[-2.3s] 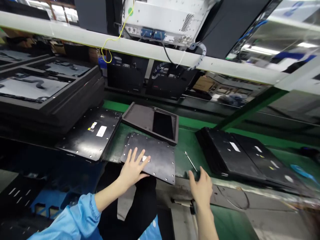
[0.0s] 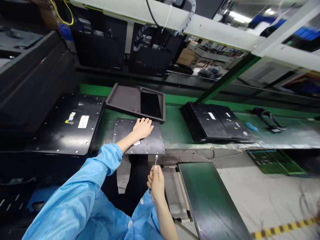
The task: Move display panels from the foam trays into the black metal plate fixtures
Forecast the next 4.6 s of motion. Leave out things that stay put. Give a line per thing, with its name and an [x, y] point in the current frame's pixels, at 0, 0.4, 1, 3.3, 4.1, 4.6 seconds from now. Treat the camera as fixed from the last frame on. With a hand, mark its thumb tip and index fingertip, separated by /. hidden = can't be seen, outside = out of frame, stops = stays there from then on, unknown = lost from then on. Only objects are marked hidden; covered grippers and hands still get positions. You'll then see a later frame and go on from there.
thin metal pry tool: [155, 163] [156, 161] [156, 160] [153, 157] [156, 157] [158, 159]
left hand: [153, 126]/[151, 123] [152, 126]/[150, 123] [152, 125]/[150, 123] [152, 125]/[150, 122] [156, 140]/[153, 126] [141, 152]/[153, 142]
right hand: [156, 166]/[152, 172] [156, 165]/[153, 169] [157, 163]/[155, 167] [154, 154]/[151, 159] [155, 155]/[152, 155] [155, 155]/[151, 154]

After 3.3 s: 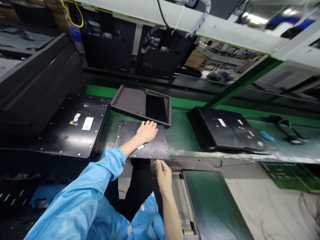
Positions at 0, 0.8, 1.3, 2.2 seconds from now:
black metal plate fixture with torn white label: [142, 140] [142, 140] [143, 140] [147, 133]
left hand: [157, 129]/[155, 125] [161, 145]/[158, 130] [144, 157]/[158, 147] [150, 135]/[160, 133]
right hand: [158, 161]/[155, 165] [159, 161]/[155, 161] [158, 161]/[155, 159] [151, 156]/[153, 153]

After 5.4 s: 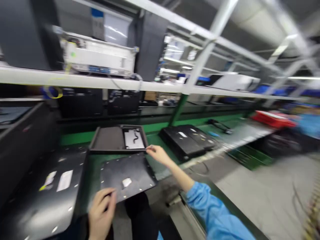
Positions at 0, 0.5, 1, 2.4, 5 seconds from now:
black metal plate fixture with torn white label: [127, 177] [126, 176] [132, 185] [135, 203] [134, 177]
thin metal pry tool: hidden [158, 183] [164, 192] [168, 214] hidden
black metal plate fixture with large white label and yellow tag: [47, 190] [47, 190] [47, 190] [47, 190] [93, 239]
right hand: [148, 151]/[147, 151] [150, 181]/[152, 182] [156, 190]/[157, 188] [161, 213]/[157, 205] [113, 237]/[111, 231]

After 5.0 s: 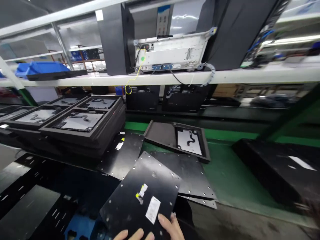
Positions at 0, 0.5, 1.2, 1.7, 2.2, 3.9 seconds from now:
thin metal pry tool: hidden [180, 221] [209, 215] [207, 208] [209, 208] hidden
black metal plate fixture with large white label and yellow tag: [142, 198] [182, 178] [178, 173] [178, 174] [178, 174] [181, 172]
right hand: [156, 208]/[154, 204] [186, 192]/[186, 202] [207, 215]/[201, 211] [206, 207]/[200, 210] [209, 207]/[203, 210] [211, 208]/[211, 211]

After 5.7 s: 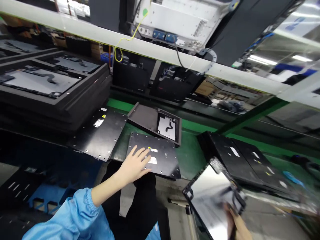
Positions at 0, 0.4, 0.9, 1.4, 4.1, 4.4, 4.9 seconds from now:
thin metal pry tool: hidden hidden hidden [171, 100] hidden [155, 195] [167, 183]
black metal plate fixture with yellow sticker and two small labels: [100, 133] [100, 133] [100, 133] [100, 133] [156, 157] [153, 155] [150, 153]
silver-backed display panel with ribbon cable: [214, 200] [172, 128] [161, 119] [151, 112] [142, 113] stops
left hand: [151, 170]/[151, 157] [150, 171]/[150, 155] [150, 169]/[149, 154] [149, 168]/[149, 154] [129, 181]/[143, 164] [141, 165]/[147, 153] [165, 141]/[158, 137]
right hand: [221, 199]/[215, 191] [179, 128]/[182, 131] unknown

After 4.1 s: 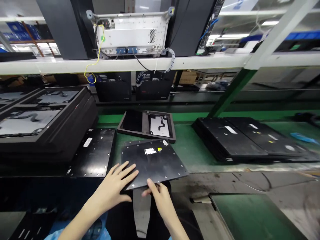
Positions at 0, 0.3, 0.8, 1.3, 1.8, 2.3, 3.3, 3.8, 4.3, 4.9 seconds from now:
thin metal pry tool: hidden [161, 203] [170, 186] [169, 182] hidden hidden hidden hidden hidden hidden
black metal plate fixture with yellow sticker and two small labels: [153, 162] [150, 160] [149, 159] [151, 158] [151, 159] [149, 158] [152, 151] [150, 149] [151, 147] [149, 142]
left hand: [131, 195]/[140, 173] [138, 174]/[142, 160] [158, 142]/[152, 141] [158, 142]/[153, 141] [158, 144]/[155, 140] [152, 175]/[158, 163] [157, 162]/[155, 156] [156, 159]/[154, 155] [156, 156]/[154, 152] [151, 143]/[151, 137]

